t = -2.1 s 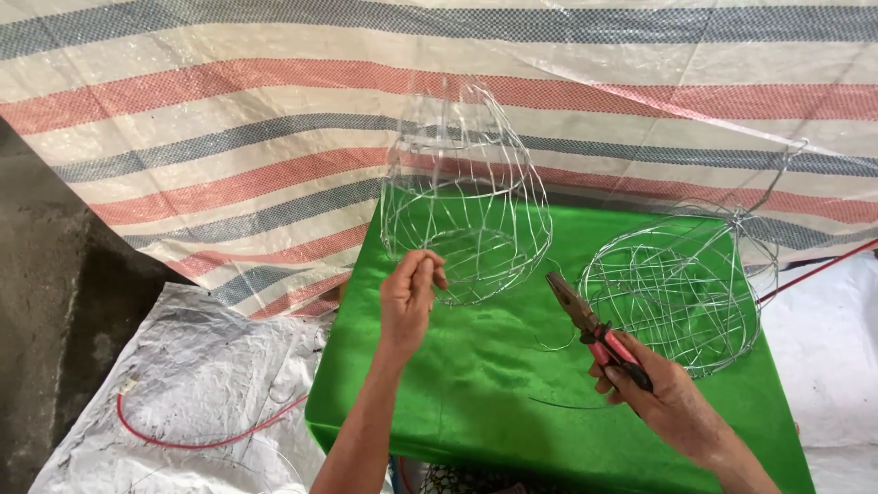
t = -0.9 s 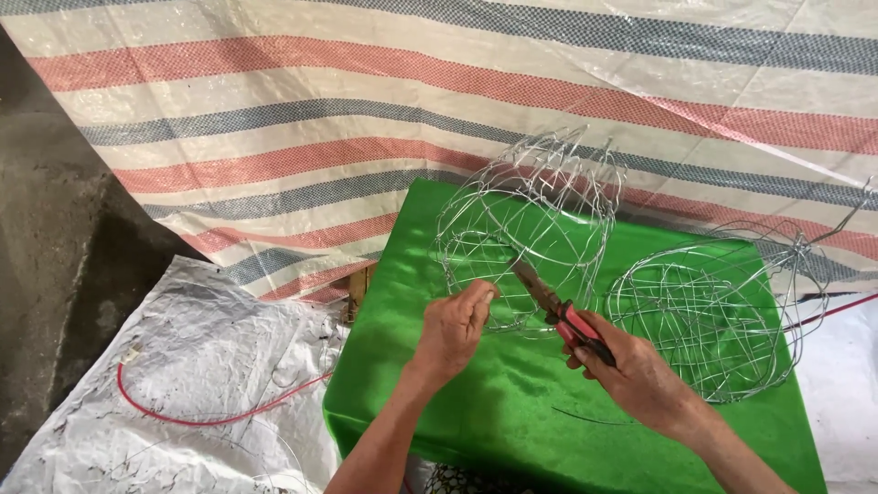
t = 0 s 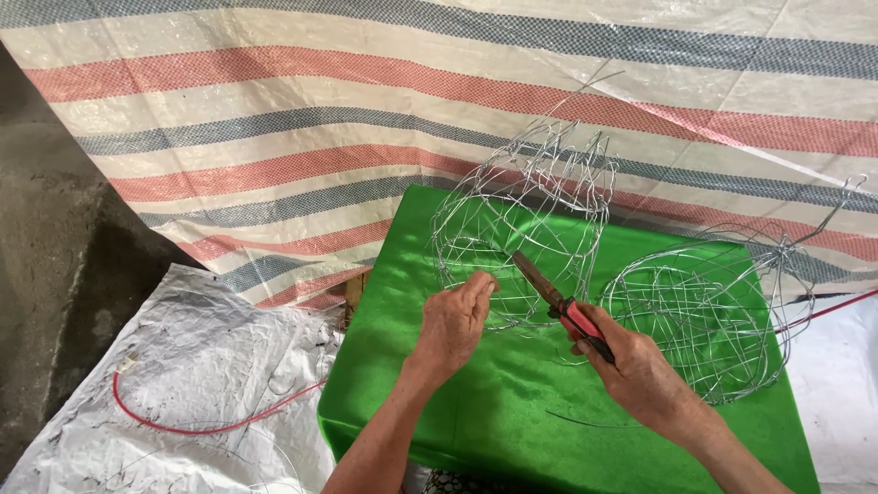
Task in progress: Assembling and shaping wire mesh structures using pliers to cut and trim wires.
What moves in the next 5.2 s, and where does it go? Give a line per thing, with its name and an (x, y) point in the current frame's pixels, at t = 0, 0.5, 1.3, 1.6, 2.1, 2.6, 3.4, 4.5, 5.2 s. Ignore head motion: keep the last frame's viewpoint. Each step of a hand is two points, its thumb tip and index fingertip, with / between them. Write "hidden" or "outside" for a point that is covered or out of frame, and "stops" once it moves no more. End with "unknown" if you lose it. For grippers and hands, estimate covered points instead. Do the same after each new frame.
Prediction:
pliers with red and black handles: (561, 307) (561, 308) (566, 307) (568, 305) (565, 303) (568, 300) (594, 342) (573, 316) (581, 321)
left hand: (485, 288)/(492, 297) (485, 287)/(491, 294) (490, 285)/(494, 288) (492, 284)/(495, 286) (500, 289)/(498, 291) (498, 287)/(497, 289) (472, 285)/(479, 284) (500, 318)/(498, 299) (506, 319)/(504, 331)
right hand: (579, 350)/(570, 309) (582, 347)/(570, 311) (589, 348)/(577, 312) (588, 345)/(576, 305) (589, 345)/(583, 303) (606, 336)/(592, 293) (610, 386)/(596, 346) (599, 357)/(592, 321) (620, 361)/(604, 311)

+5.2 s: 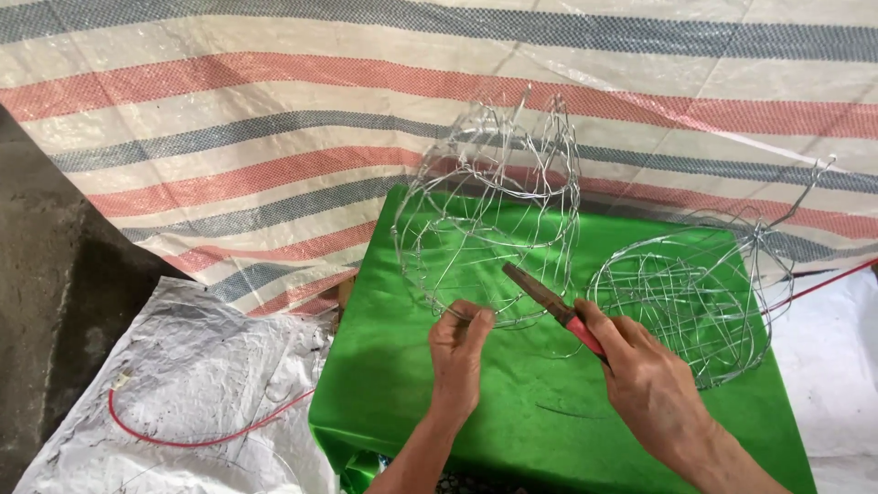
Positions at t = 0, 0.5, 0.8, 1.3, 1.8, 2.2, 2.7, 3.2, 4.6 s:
open-topped wire basket frame: (490, 214) (512, 246) (513, 250) (514, 244) (512, 238) (514, 227) (510, 220) (501, 218) (508, 215)
pliers with red and black handles: (562, 313) (580, 341) (580, 341) (598, 352) (585, 347) (573, 335) (568, 323) (557, 323) (556, 298)
left hand: (489, 315)/(487, 326) (509, 336)/(509, 353) (509, 336)/(509, 356) (503, 334)/(502, 337) (472, 300)/(472, 313) (481, 292)/(473, 304) (472, 279)/(471, 302) (463, 276)/(464, 300) (468, 250)/(463, 279)
right hand: (603, 350)/(584, 302) (617, 388)/(597, 333) (638, 376)/(603, 328) (622, 397)/(606, 345) (611, 393)/(595, 341) (600, 374)/(586, 326) (600, 365)/(583, 320) (585, 353)/(573, 309) (598, 338)/(575, 289)

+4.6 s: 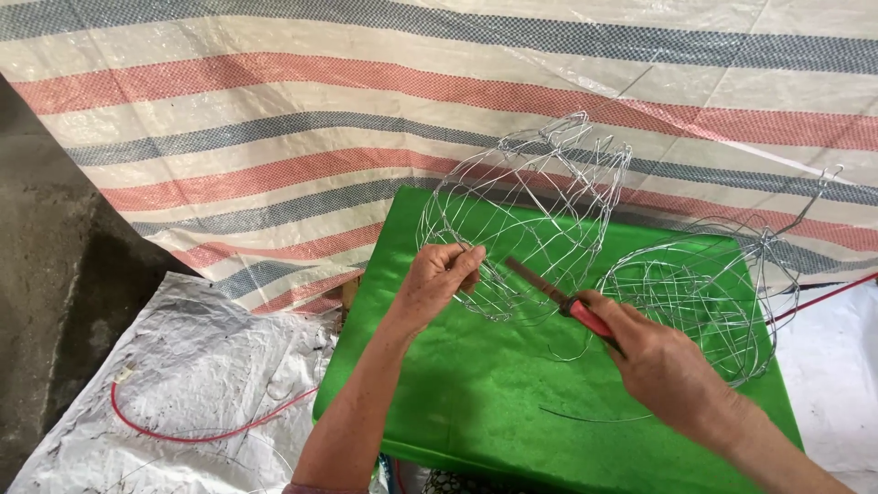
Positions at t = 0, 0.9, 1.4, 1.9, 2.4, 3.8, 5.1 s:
open-topped wire basket frame: (521, 220) (520, 219) (508, 216) (505, 232) (510, 231) (503, 236) (487, 231)
pliers with red and black handles: (567, 303) (573, 305) (588, 320) (603, 338) (574, 340) (558, 348) (585, 353)
left hand: (481, 253)/(474, 282) (477, 251)/(473, 280) (462, 255)/(462, 278) (442, 279)/(451, 307) (445, 277)/(454, 303) (494, 325)/(507, 340) (466, 312)/(478, 333)
right hand: (608, 344)/(586, 295) (615, 346)/(592, 293) (620, 361)/(602, 303) (623, 379)/(601, 366) (600, 379)/(575, 345) (584, 390)/(566, 349) (608, 397)/(587, 361)

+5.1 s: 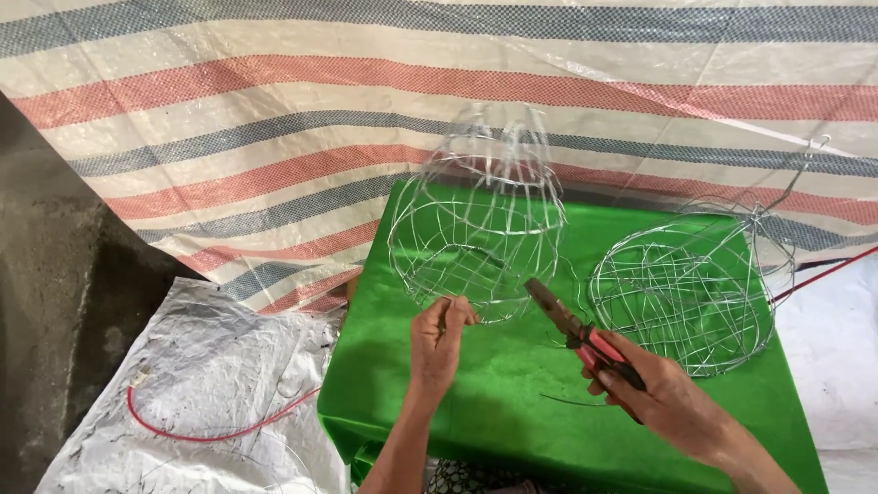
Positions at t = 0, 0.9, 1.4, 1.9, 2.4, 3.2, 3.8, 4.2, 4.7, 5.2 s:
open-topped wire basket frame: (477, 222) (494, 221) (522, 231) (529, 240) (528, 233) (523, 225) (510, 220) (522, 226) (510, 227) (515, 232)
pliers with red and black handles: (580, 339) (566, 341) (608, 359) (608, 359) (604, 353) (618, 356) (578, 351) (582, 349) (584, 353) (591, 359)
left hand: (460, 303)/(473, 324) (501, 318)/(497, 326) (533, 334)/(523, 339) (530, 333)/(514, 349) (524, 330)/(508, 348) (519, 323)/(504, 339) (497, 307)/(499, 322) (508, 315)/(501, 339) (507, 321)/(501, 338) (512, 323)/(501, 343)
right hand: (603, 381)/(582, 346) (594, 378)/(570, 342) (645, 398)/(614, 353) (655, 397)/(621, 348) (685, 385)/(628, 339) (645, 394)/(616, 371) (603, 388)/(584, 347) (607, 386)/(587, 346) (613, 397)/(597, 346) (621, 400)/(600, 354)

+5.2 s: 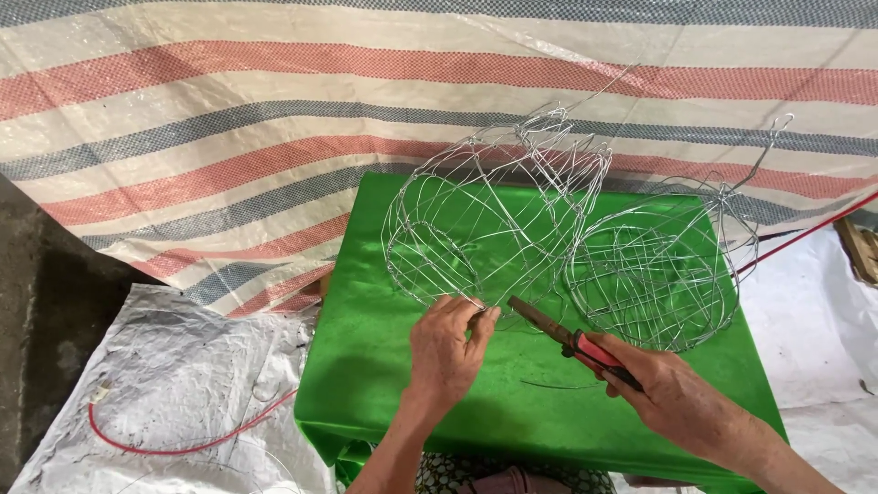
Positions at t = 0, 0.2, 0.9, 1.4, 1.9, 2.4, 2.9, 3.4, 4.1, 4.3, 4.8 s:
open-topped wire basket frame: (491, 220) (493, 221) (496, 221) (473, 222) (484, 224) (480, 223) (477, 223) (478, 223) (475, 220) (476, 222) (485, 231)
pliers with red and black handles: (572, 343) (575, 344) (577, 340) (559, 320) (529, 311) (510, 308) (505, 303) (505, 305) (527, 308) (529, 311) (525, 321)
left hand: (493, 313)/(483, 333) (494, 313)/(486, 329) (494, 313)/(483, 331) (444, 287)/(448, 310) (434, 280)/(438, 305) (427, 276)/(431, 296) (425, 270)/(427, 293) (426, 272)/(428, 292) (427, 275)/(433, 294) (428, 281)/(434, 303) (440, 294)/(443, 317)
right hand: (602, 381)/(580, 337) (618, 387)/(587, 336) (639, 371)/(596, 324) (587, 361)/(567, 313) (561, 350)/(537, 304) (541, 344)/(519, 302) (533, 337)/(515, 297) (546, 343)/(518, 296) (555, 349)/(536, 310) (557, 354)/(534, 319) (550, 358)/(528, 316)

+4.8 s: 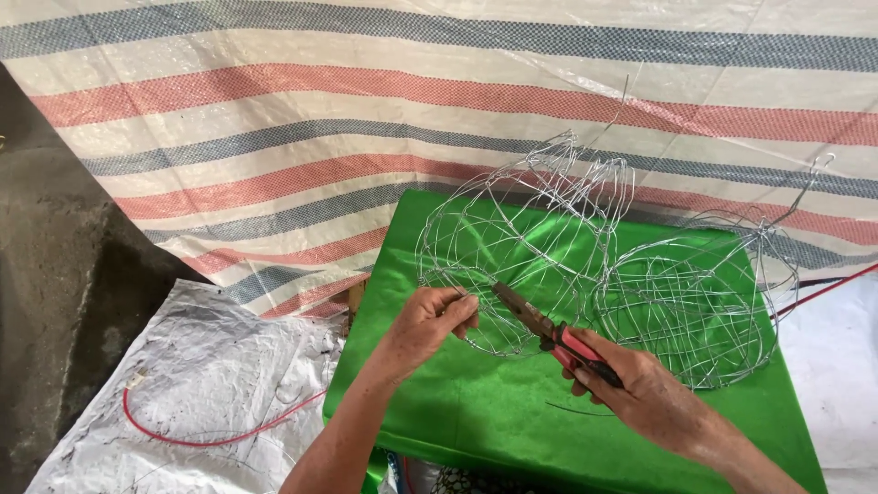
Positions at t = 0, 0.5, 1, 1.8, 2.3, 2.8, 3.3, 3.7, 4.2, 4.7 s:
open-topped wire basket frame: (521, 247) (518, 246) (520, 249) (522, 233) (500, 228) (469, 227) (479, 230) (481, 229) (480, 224) (486, 224)
pliers with red and black handles: (554, 338) (542, 333) (549, 336) (585, 327) (588, 326) (576, 324) stops
left hand: (474, 304)/(475, 327) (470, 303)/(473, 326) (473, 308)/(475, 332) (489, 319)/(495, 338) (479, 320)/(483, 343) (493, 306)/(488, 315) (502, 311)/(496, 322) stops
right hand: (578, 376)/(557, 334) (566, 372)/(547, 338) (574, 371)/(548, 337) (616, 368)/(594, 323) (621, 369)/(596, 318) (613, 363)/(586, 319) (612, 370)/(584, 328) (608, 363)/(581, 325) (612, 351)/(580, 321) (638, 357)/(591, 317)

